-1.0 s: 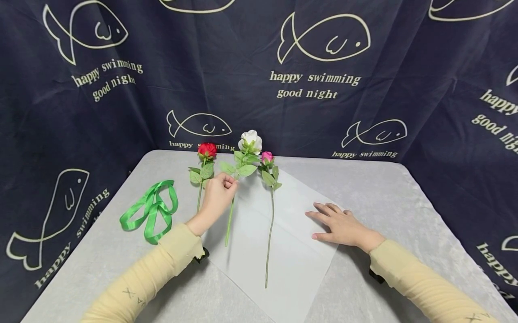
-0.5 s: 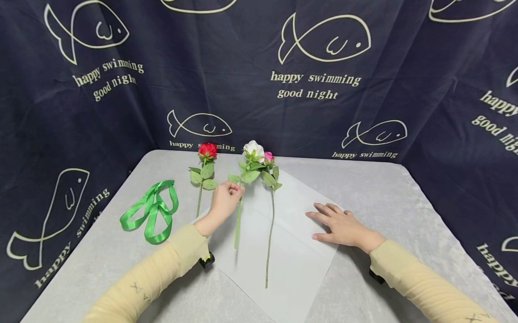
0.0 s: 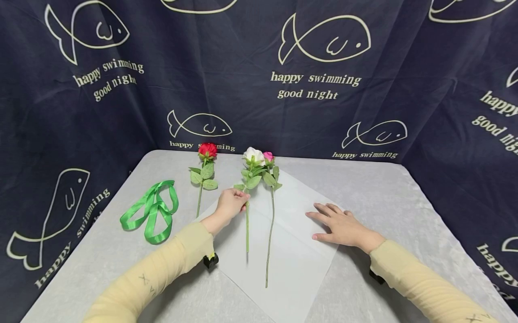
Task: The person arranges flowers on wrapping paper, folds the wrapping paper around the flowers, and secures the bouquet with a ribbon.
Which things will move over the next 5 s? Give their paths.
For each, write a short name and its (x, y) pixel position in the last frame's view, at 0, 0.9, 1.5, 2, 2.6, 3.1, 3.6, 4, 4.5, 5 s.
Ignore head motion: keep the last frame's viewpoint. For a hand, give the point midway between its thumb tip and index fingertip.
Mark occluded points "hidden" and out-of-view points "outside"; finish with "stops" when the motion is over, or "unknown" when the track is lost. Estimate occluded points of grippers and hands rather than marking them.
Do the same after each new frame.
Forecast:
left hand: (253, 198) (260, 204) (260, 208) (255, 203) (242, 193) (223, 185) (208, 184) (206, 189) (204, 191) (204, 194)

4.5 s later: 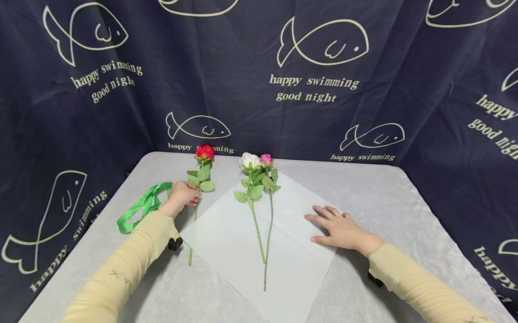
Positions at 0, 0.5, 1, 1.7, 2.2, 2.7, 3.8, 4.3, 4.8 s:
red rose: (198, 190) (199, 190) (199, 189) (196, 186) (192, 182) (194, 178) (224, 172) (239, 173) (253, 178)
left hand: (203, 193) (202, 196) (203, 196) (200, 191) (196, 185) (200, 182) (229, 176) (245, 177) (258, 183)

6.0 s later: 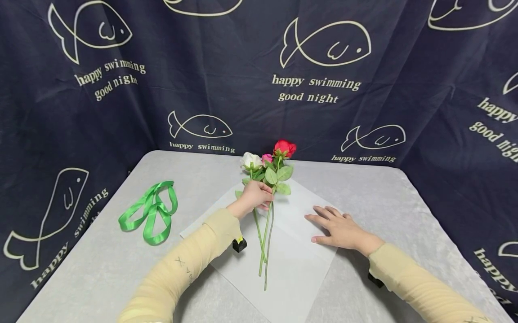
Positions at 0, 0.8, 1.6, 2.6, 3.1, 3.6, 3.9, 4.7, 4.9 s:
left hand: (278, 196) (279, 202) (280, 203) (273, 210) (270, 241) (263, 280) (261, 290) (265, 293) (268, 296)

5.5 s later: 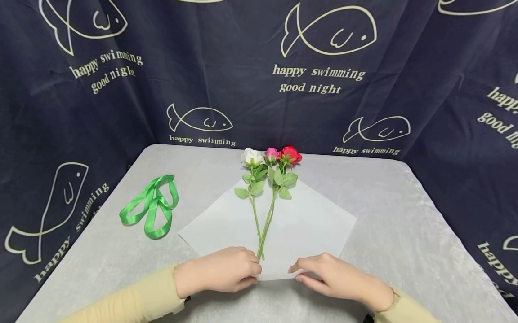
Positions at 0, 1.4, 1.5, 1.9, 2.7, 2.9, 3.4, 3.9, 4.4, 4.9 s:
left hand: (258, 283) (252, 245) (251, 245) (249, 247) (249, 249) (253, 248) (270, 295) (267, 301) (267, 299) (260, 299)
right hand: (300, 279) (308, 250) (309, 253) (307, 257) (301, 255) (301, 255) (302, 254) (282, 291) (286, 295) (293, 293)

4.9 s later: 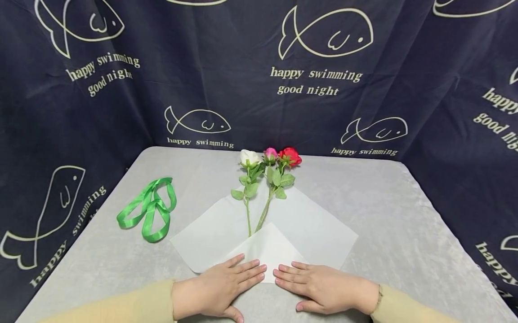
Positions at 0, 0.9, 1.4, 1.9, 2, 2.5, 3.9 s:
left hand: (259, 301) (231, 301) (213, 287) (206, 284) (210, 282) (241, 276) (247, 277)
right hand: (292, 295) (325, 294) (334, 291) (335, 286) (334, 286) (320, 277) (263, 277)

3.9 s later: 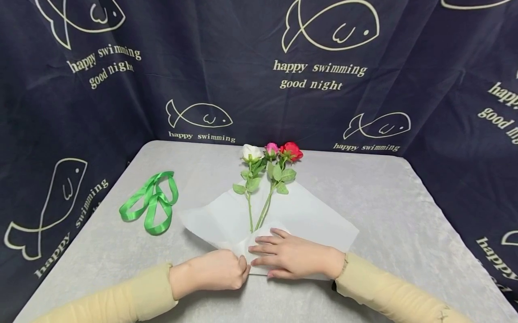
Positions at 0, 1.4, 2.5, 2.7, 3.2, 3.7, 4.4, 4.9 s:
white wrapping paper sheet: (270, 231) (290, 229) stops
left hand: (249, 271) (266, 275) (271, 271) (267, 272) (264, 278) (261, 237) (262, 235) (262, 217)
right hand: (264, 270) (278, 266) (316, 238) (310, 236) (283, 270) (284, 280) (285, 282) (283, 275)

